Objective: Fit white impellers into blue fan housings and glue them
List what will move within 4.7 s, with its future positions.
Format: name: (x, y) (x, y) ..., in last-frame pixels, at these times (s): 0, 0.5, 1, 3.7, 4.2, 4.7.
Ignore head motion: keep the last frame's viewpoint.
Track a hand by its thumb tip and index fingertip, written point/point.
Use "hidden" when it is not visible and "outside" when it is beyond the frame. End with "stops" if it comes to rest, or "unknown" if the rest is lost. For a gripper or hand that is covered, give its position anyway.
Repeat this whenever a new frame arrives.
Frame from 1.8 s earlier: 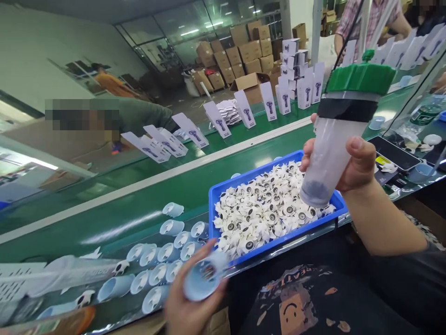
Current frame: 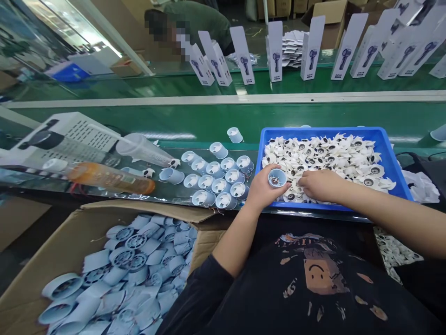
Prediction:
light blue fan housing: (277, 179) (282, 187) (314, 210) hidden hidden hidden
light blue fan housing: hidden hidden hidden hidden (113, 249) (355, 215)
white plastic impeller: hidden (317, 191) (323, 199) hidden hidden hidden
left hand: (289, 184)/(281, 169) (294, 196)/(285, 173) (323, 215)/(326, 196) unknown
right hand: (304, 187)/(301, 188) (320, 190)/(311, 183) (317, 209)/(315, 209) unknown

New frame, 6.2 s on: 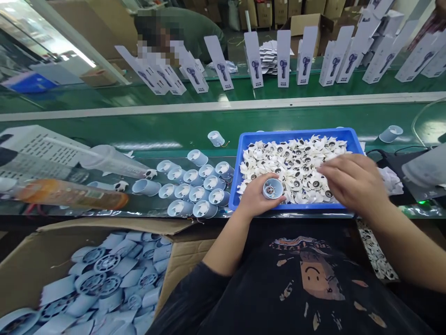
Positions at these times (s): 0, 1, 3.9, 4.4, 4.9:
translucent glue dispenser with green cap: (429, 166) hidden outside outside (438, 133)
light blue fan housing: (272, 190) (272, 208) hidden hidden hidden
left hand: (285, 197)/(278, 179) (281, 221)/(279, 193) unknown
right hand: (318, 172)/(315, 168) (285, 198)/(286, 196) outside unknown

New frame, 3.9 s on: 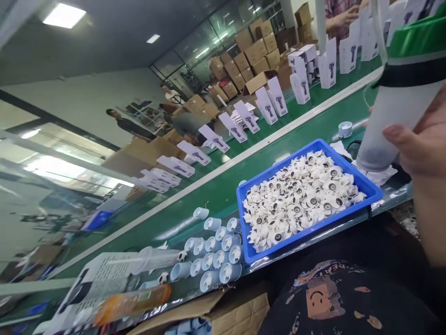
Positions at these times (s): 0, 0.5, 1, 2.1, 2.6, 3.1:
translucent glue dispenser with green cap: (404, 98) (377, 114) (350, 130) hidden hidden hidden
light blue fan housing: hidden hidden (311, 220) (266, 219) (275, 218) (282, 233)

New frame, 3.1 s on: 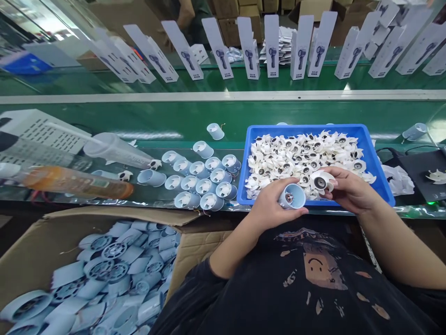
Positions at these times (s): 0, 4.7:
left hand: (309, 213)/(300, 184) (354, 237)/(354, 198)

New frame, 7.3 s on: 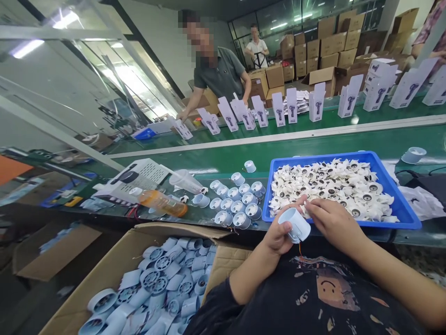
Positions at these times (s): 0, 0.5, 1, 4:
light blue fan housing: (295, 225) (297, 222) (311, 226) (324, 212)
white plastic impeller: (307, 205) (323, 214) (319, 216) (323, 211)
left hand: (291, 225)/(300, 211) (312, 239)/(303, 213) (323, 236)/(320, 212) (334, 229)/(334, 202)
right hand: (313, 213)/(304, 209) (327, 214)/(318, 212) (316, 225)/(313, 227) outside/(429, 115)

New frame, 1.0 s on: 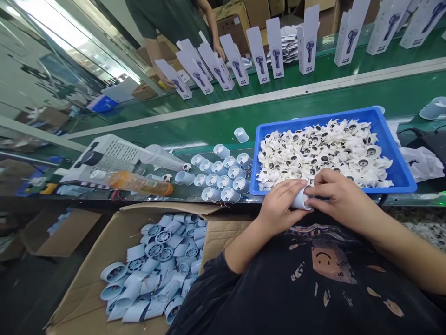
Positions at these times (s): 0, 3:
light blue fan housing: (301, 198) (316, 183)
left hand: (314, 207)/(311, 184) (326, 200)/(328, 171)
right hand: (306, 197)/(303, 198) outside

